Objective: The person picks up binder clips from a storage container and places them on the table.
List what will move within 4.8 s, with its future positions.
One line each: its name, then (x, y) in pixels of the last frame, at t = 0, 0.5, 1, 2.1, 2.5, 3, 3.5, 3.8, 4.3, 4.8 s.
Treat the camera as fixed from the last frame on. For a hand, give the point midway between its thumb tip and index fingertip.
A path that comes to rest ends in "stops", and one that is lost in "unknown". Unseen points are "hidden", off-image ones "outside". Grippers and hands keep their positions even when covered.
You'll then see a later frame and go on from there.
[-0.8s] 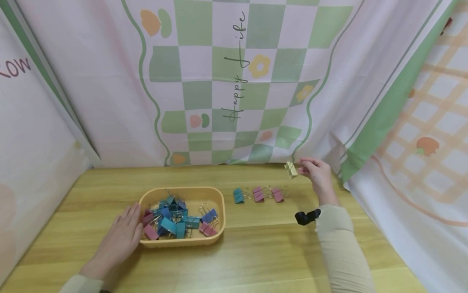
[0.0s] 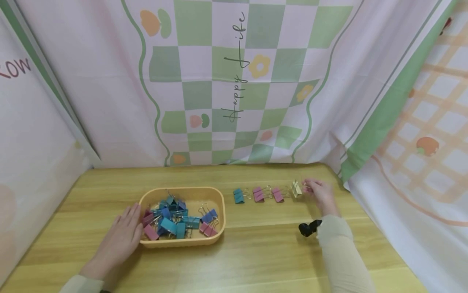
right hand: (316, 181) (315, 186) (314, 189) (314, 166) (290, 155) (254, 160) (227, 179) (219, 187) (212, 198) (211, 203)

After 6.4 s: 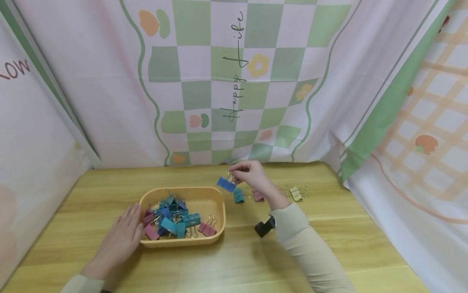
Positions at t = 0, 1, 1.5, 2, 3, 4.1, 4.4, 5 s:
blue binder clip: (226, 185) (274, 166) (295, 165) (309, 173) (312, 192) stops
right hand: (241, 172) (292, 154) (314, 155) (327, 164) (330, 182) (332, 171) (321, 159) (282, 154)

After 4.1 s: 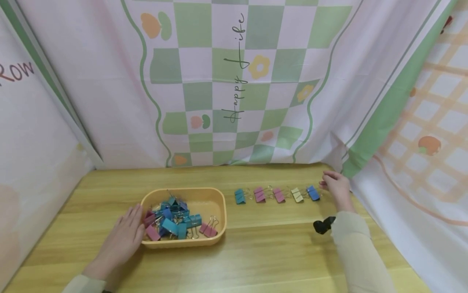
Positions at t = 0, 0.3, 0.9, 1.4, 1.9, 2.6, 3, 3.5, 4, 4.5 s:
pink binder clip: (208, 231) (208, 231) (208, 231) (208, 231) (208, 231) (208, 231) (208, 231) (205, 232) (207, 229) (210, 211)
right hand: (334, 173) (323, 160) (284, 155) (253, 171) (229, 194) (218, 211) (217, 213) (216, 222) (213, 222) (222, 204)

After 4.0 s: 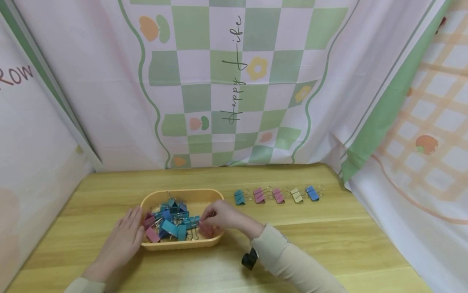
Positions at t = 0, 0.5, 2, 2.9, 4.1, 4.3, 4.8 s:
pink binder clip: (206, 230) (209, 212) (243, 212) stops
right hand: (212, 223) (221, 205) (259, 204) (261, 199) (225, 194) (215, 202) (203, 218)

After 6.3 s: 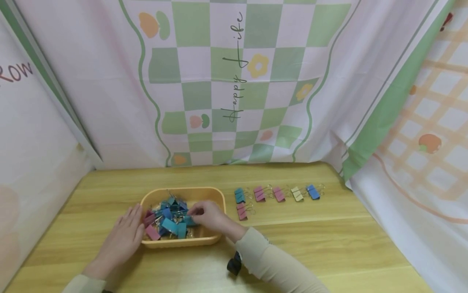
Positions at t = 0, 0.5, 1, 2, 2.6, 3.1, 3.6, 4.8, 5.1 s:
teal binder clip: (191, 221) (193, 217) (209, 202) (252, 196) (263, 206) (263, 211) stops
right hand: (200, 217) (206, 206) (226, 192) (273, 188) (284, 199) (285, 203) (284, 207) (260, 180) (244, 181)

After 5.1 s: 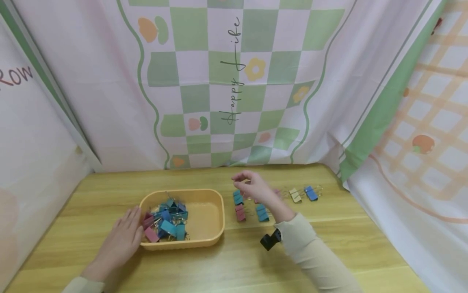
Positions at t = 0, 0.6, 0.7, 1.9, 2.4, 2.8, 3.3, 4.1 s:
teal binder clip: (181, 233) (181, 233) (181, 233) (181, 233) (181, 232) (181, 231) (189, 223) (214, 203)
right hand: (243, 182) (216, 195) (209, 201) (191, 229) (193, 231) (195, 227) (206, 213) (231, 192)

